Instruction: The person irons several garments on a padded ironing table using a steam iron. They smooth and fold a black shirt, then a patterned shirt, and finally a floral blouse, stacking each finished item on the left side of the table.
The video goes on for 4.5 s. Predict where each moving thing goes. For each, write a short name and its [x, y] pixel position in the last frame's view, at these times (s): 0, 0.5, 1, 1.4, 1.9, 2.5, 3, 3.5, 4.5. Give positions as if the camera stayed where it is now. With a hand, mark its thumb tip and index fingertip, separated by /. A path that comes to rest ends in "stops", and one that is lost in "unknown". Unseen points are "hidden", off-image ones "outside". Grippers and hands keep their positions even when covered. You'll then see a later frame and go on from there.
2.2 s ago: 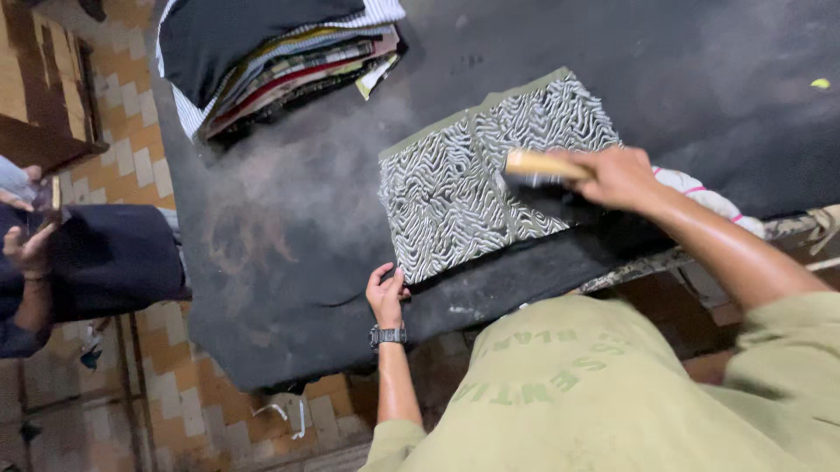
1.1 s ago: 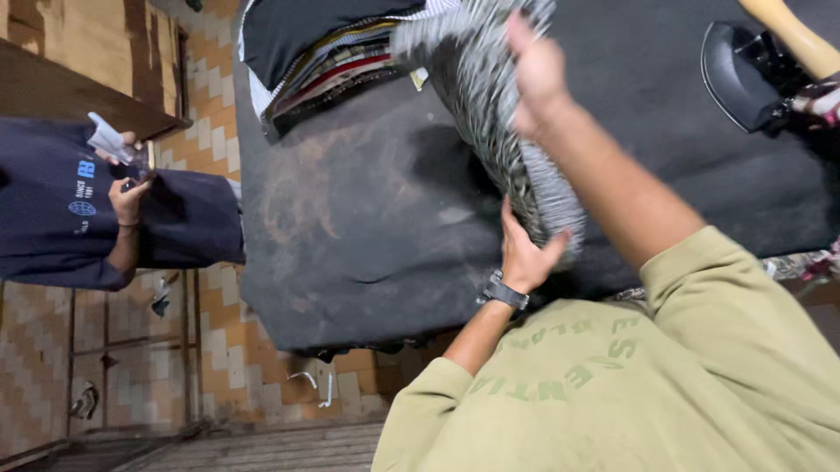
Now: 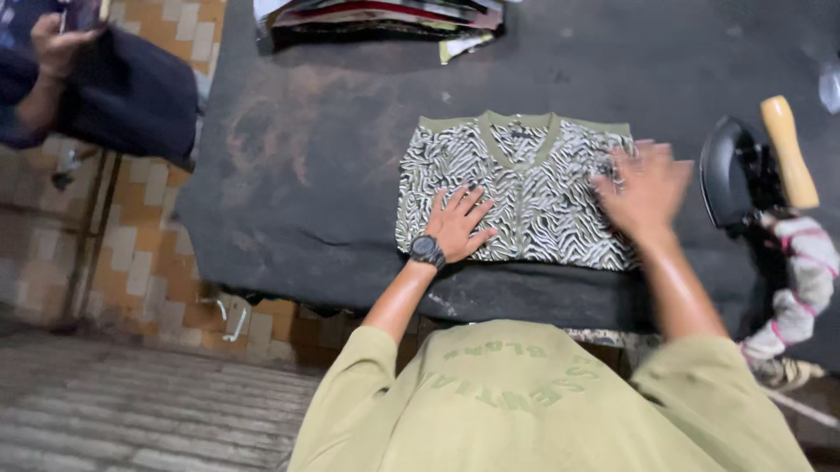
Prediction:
steam iron with wooden handle: [753, 168] [733, 178] [576, 144] [553, 138] [425, 145] [444, 231] [514, 158] [569, 239] [528, 121]
left hand: [490, 232]/[487, 199] [426, 256]/[412, 246] [425, 254]/[413, 253] [422, 257]/[416, 250] [429, 260]/[420, 248] [391, 247]/[391, 245] [396, 259]/[385, 246] [427, 229]/[417, 192] [430, 224]/[413, 192]
right hand: [606, 176]/[632, 155] [734, 174]/[761, 179] [578, 141]/[593, 122] [558, 137]/[578, 124] [435, 143]/[427, 124] [459, 221]/[446, 203] [520, 154]/[515, 138] [588, 244]/[590, 218] [527, 114]/[525, 99]

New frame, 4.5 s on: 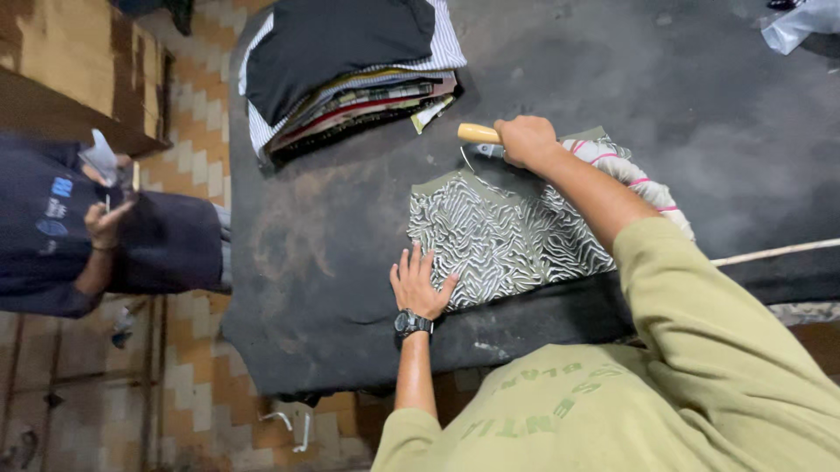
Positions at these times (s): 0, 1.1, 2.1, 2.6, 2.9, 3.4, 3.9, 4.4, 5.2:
steam iron with wooden handle: [512, 155] [747, 139] stops
zebra-patterned shirt with olive trim: [518, 226] [525, 215] [525, 227] outside [333, 39] stops
left hand: [455, 275]/[430, 251] [444, 266]/[411, 254] [403, 245]/[409, 233] [195, 73]/[189, 65] [233, 108]/[227, 120] [499, 251]/[476, 230] [525, 255]/[507, 246] [512, 252]/[493, 248] [495, 266]/[481, 264]
right hand: [509, 149]/[503, 137] [631, 189]/[661, 185] [645, 146]/[629, 157] outside [445, 44]/[452, 52] [552, 275]/[558, 274] [570, 330]/[569, 317] [836, 144]/outside outside

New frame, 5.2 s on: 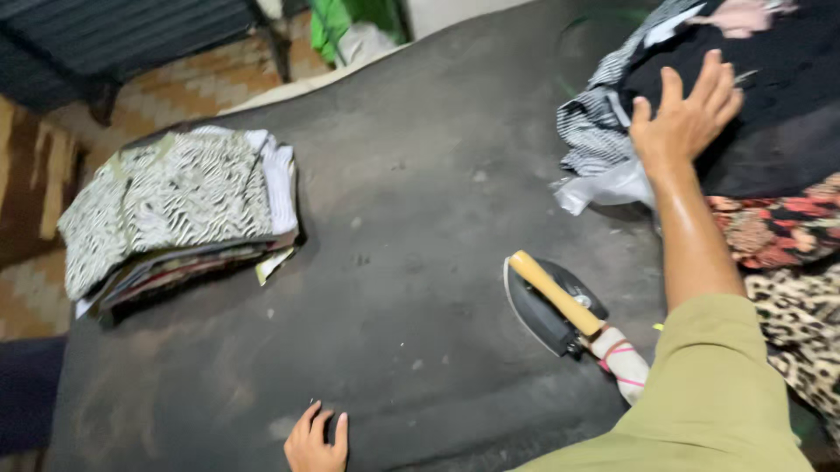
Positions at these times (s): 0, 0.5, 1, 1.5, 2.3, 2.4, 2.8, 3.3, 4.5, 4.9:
red floral blouse with black lining: [777, 226] [777, 226] [777, 226] outside outside outside outside [362, 361] [380, 430] [277, 415]
black garment: [761, 111] [783, 121] [780, 245] outside outside outside hidden hidden hidden hidden
left hand: [342, 416]/[329, 413] [341, 404]/[328, 402] [341, 400]/[329, 398] [341, 401]/[330, 398] [208, 465]/[205, 446] outside outside outside outside outside
right hand: [649, 115]/[671, 86] [710, 116]/[711, 118] [654, 309]/[657, 305] [764, 210]/[771, 217] unknown

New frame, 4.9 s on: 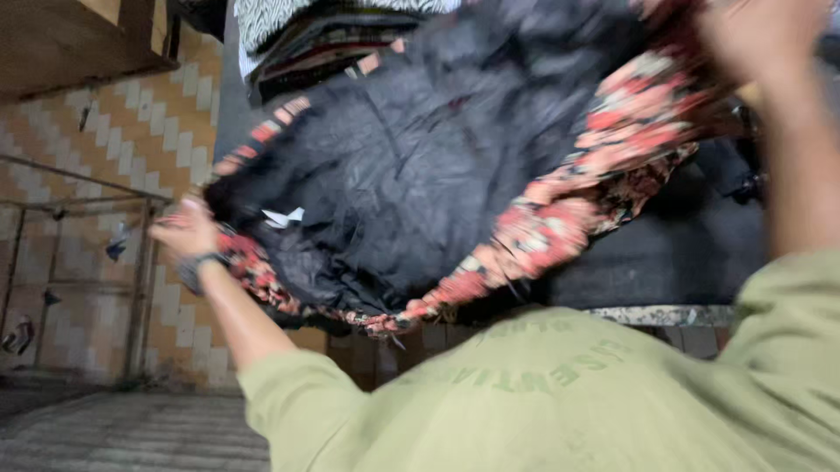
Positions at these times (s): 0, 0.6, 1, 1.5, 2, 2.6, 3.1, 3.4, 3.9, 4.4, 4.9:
red floral blouse with black lining: [453, 177] [452, 187] [509, 231] [442, 353] [522, 175] [512, 169] [505, 204] [524, 201] [529, 202] [504, 205] [504, 191]
left hand: [191, 199]/[168, 223] [465, 231]/[453, 224] [514, 218]/[506, 150] outside [383, 65]/[376, 63] [407, 275]/[376, 260] [348, 295]/[311, 274] [442, 238]/[423, 208] [530, 131]/[523, 102] [504, 116]/[502, 99] [492, 108]/[491, 108]
right hand: [710, 22]/outside [557, 264]/[560, 251] [540, 302]/[584, 216] [709, 252]/[705, 232] [734, 90]/[758, 57] [604, 284]/[621, 276] [753, 286]/[764, 272] [686, 291]/[699, 275] [612, 253]/[610, 246] [477, 305]/[471, 295] [635, 176]/[652, 157]

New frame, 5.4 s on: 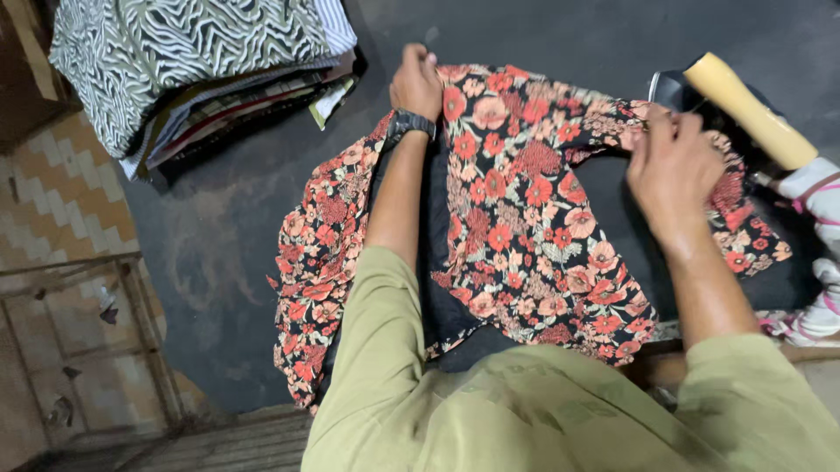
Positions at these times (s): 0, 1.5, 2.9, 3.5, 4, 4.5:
red floral blouse with black lining: [479, 216] [456, 230] [449, 224] [456, 212] stops
left hand: [433, 50]/[423, 44] [447, 260]/[429, 238] [373, 129]/[341, 121] [417, 174]/[408, 176] [380, 166]/[365, 164] [394, 163]/[390, 158]
right hand: [644, 140]/[658, 123] [581, 303]/[601, 289] [465, 47]/[482, 45] [477, 31]/[501, 35] [475, 19]/[498, 21] [476, 83]/[463, 70]

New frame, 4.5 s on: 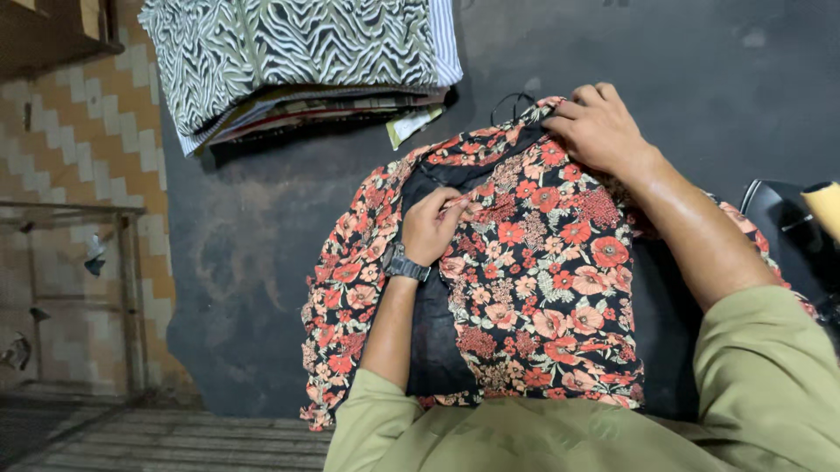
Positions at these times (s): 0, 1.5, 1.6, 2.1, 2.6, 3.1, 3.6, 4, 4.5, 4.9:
red floral blouse with black lining: [505, 262] [495, 274] [488, 275] [493, 275] [486, 273] [492, 257] [485, 315] [502, 281] [496, 286] [506, 272]
left hand: [463, 202]/[459, 196] [352, 305]/[340, 297] [351, 338]/[340, 332] [495, 365]/[487, 364] [472, 376]/[471, 369] [319, 326]/[309, 324] [448, 381]/[446, 369] [459, 403]/[449, 370] [451, 373]/[439, 361] [439, 395]/[436, 372]
right hand: [558, 140]/[548, 125] [462, 285]/[459, 268] [498, 300]/[506, 287] [562, 348]/[571, 316] [553, 358]/[560, 326] [533, 363]/[546, 349] [529, 362]/[505, 350] [539, 317]/[542, 301] [535, 225]/[547, 190] [503, 370]/[521, 358]

